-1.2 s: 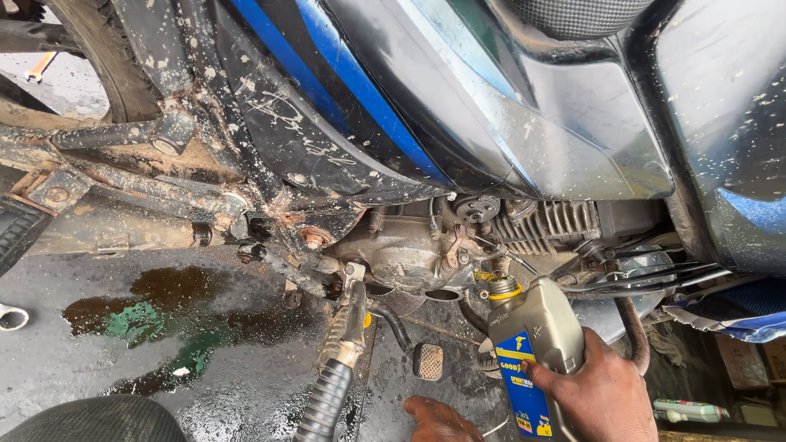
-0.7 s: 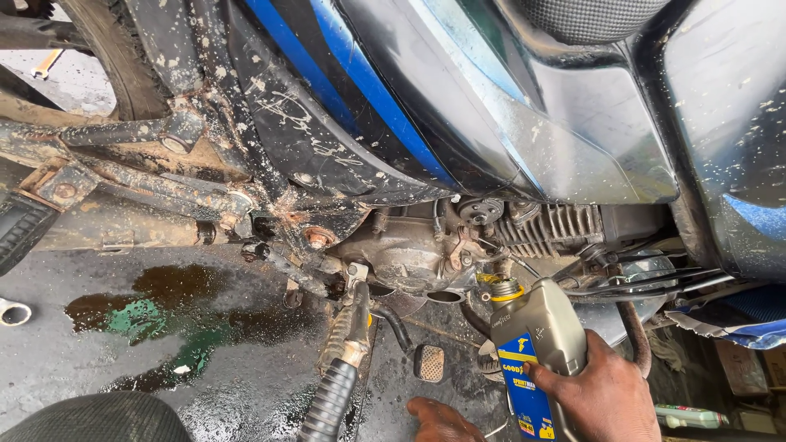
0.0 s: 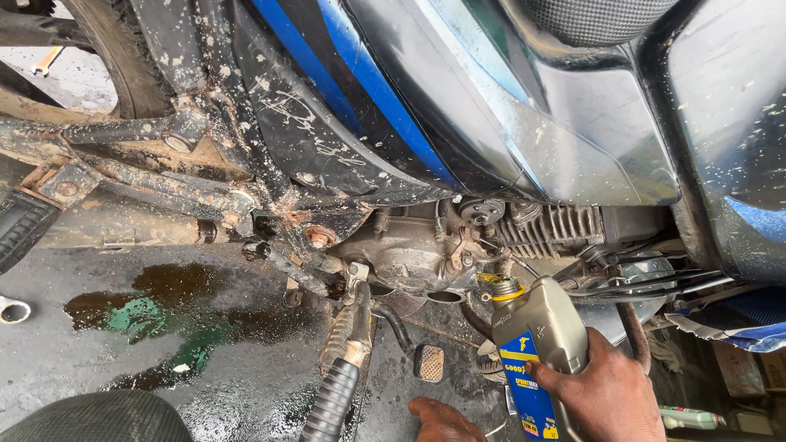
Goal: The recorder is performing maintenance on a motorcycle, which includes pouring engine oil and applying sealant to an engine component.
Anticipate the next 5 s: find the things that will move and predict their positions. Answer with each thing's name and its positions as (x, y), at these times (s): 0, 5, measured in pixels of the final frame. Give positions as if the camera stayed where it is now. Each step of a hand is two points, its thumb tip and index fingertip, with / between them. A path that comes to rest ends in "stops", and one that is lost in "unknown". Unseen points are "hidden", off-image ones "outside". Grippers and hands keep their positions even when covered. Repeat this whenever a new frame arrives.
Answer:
grey engine oil bottle with blue and yellow label: (540, 356) (553, 337)
right hand: (539, 372)/(578, 344) (554, 359)/(592, 322)

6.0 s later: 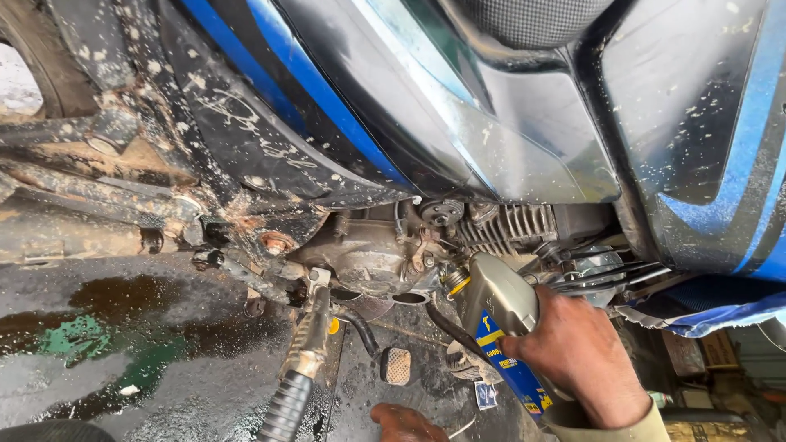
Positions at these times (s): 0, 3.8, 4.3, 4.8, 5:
grey engine oil bottle with blue and yellow label: (506, 324) (511, 298) (496, 284) stops
right hand: (506, 345)/(533, 305) (510, 304)/(514, 283) (496, 300)/(500, 267) (488, 295)/(491, 263) (490, 290)/(491, 265)

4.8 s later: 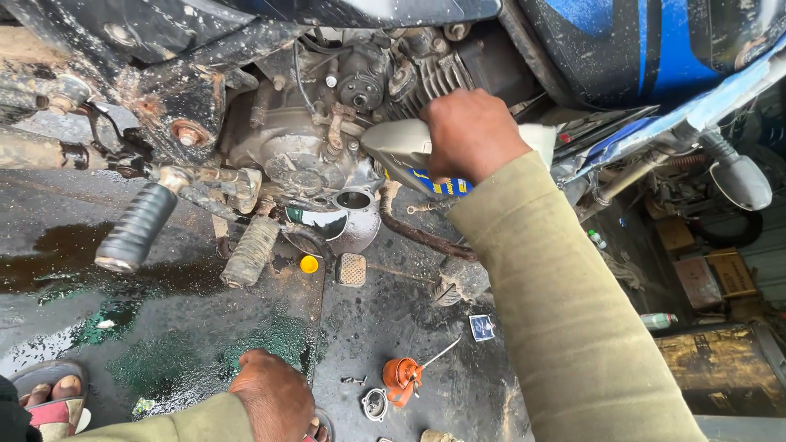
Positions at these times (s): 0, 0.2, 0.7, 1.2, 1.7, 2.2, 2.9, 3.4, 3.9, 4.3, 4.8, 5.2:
grey engine oil bottle with blue and yellow label: (442, 156) (440, 153) (442, 152) (441, 152) (439, 151) (441, 152) (443, 152) (447, 149) (448, 141) (415, 278) (388, 329) (395, 348)
left hand: (294, 433)/(281, 410) (294, 424)/(283, 404) (292, 423)/(284, 399) (291, 431)/(283, 400) (289, 430)/(280, 401) (286, 426)/(281, 396) (289, 426)/(280, 399) (287, 418)/(279, 398) (290, 411)/(282, 391) (286, 399)/(272, 397) (294, 387)/(265, 388) (280, 395)/(269, 377)
right hand: (440, 173)/(437, 137) (441, 165)/(436, 138) (445, 160)/(437, 141) (443, 153)/(438, 143) (443, 151)/(439, 142) (441, 153)/(437, 143) (442, 155)/(436, 144) (438, 148)/(435, 143) (437, 140)/(435, 138) (393, 273)/(433, 265) (400, 328)/(406, 337) (293, 373)/(292, 370)

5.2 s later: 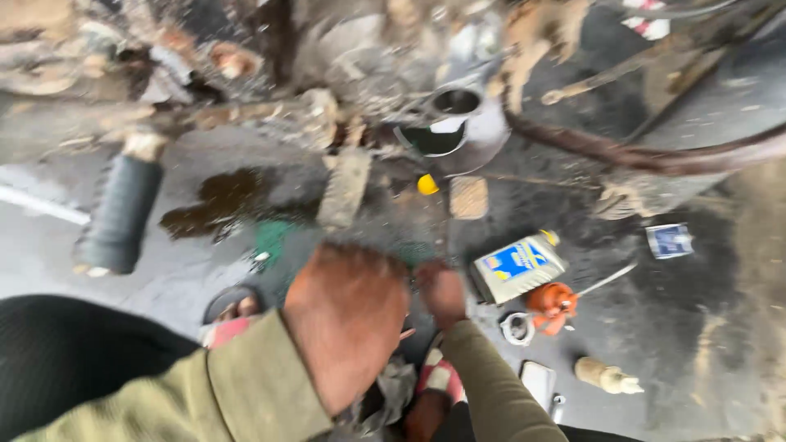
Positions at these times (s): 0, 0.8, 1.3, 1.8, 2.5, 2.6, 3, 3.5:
grey cloth rag: (387, 395) (468, 362) (546, 236) (450, 117) (436, 140) (430, 150) (436, 121) (425, 130)
left hand: (393, 316)/(381, 298) (432, 413)/(421, 350) (477, 287)/(449, 265) (418, 187)/(418, 171) (403, 180)/(407, 165) (394, 183)/(399, 170) (387, 185)/(393, 170) (375, 162)/(376, 152)
right hand: (427, 272)/(426, 269) (504, 376)/(504, 330) (633, 149)/(653, 138) (505, 30)/outside (480, 80)/(524, 46) (481, 99)/(511, 75) (482, 35)/outside (489, 83)/(506, 58)

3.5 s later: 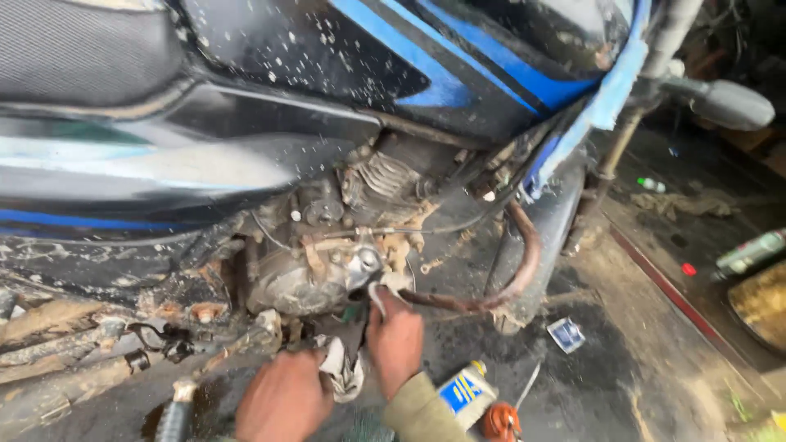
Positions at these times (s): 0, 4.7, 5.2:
grey cloth rag: (349, 344) hidden outside
red and white sealant tube: hidden (519, 376) outside
right hand: (378, 300)/(382, 284) (526, 396)/(530, 376) outside

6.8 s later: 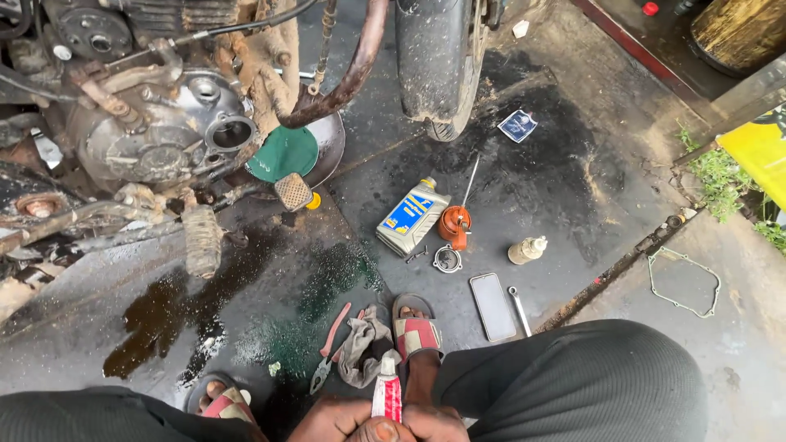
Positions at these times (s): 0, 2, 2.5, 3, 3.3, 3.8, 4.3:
red and white sealant tube: (387, 393) hidden hidden hidden (292, 329) (354, 355) (377, 335)
small dark round engine part: (447, 258) (461, 260) (461, 258) (413, 243) (339, 298) (342, 332) hidden
right hand: (392, 427)/(396, 429) (458, 271)/(465, 275) (464, 261)/(470, 263) (414, 257)/(414, 247) (355, 314)/(352, 278) (366, 322)/(373, 337) (401, 303)/(405, 337)

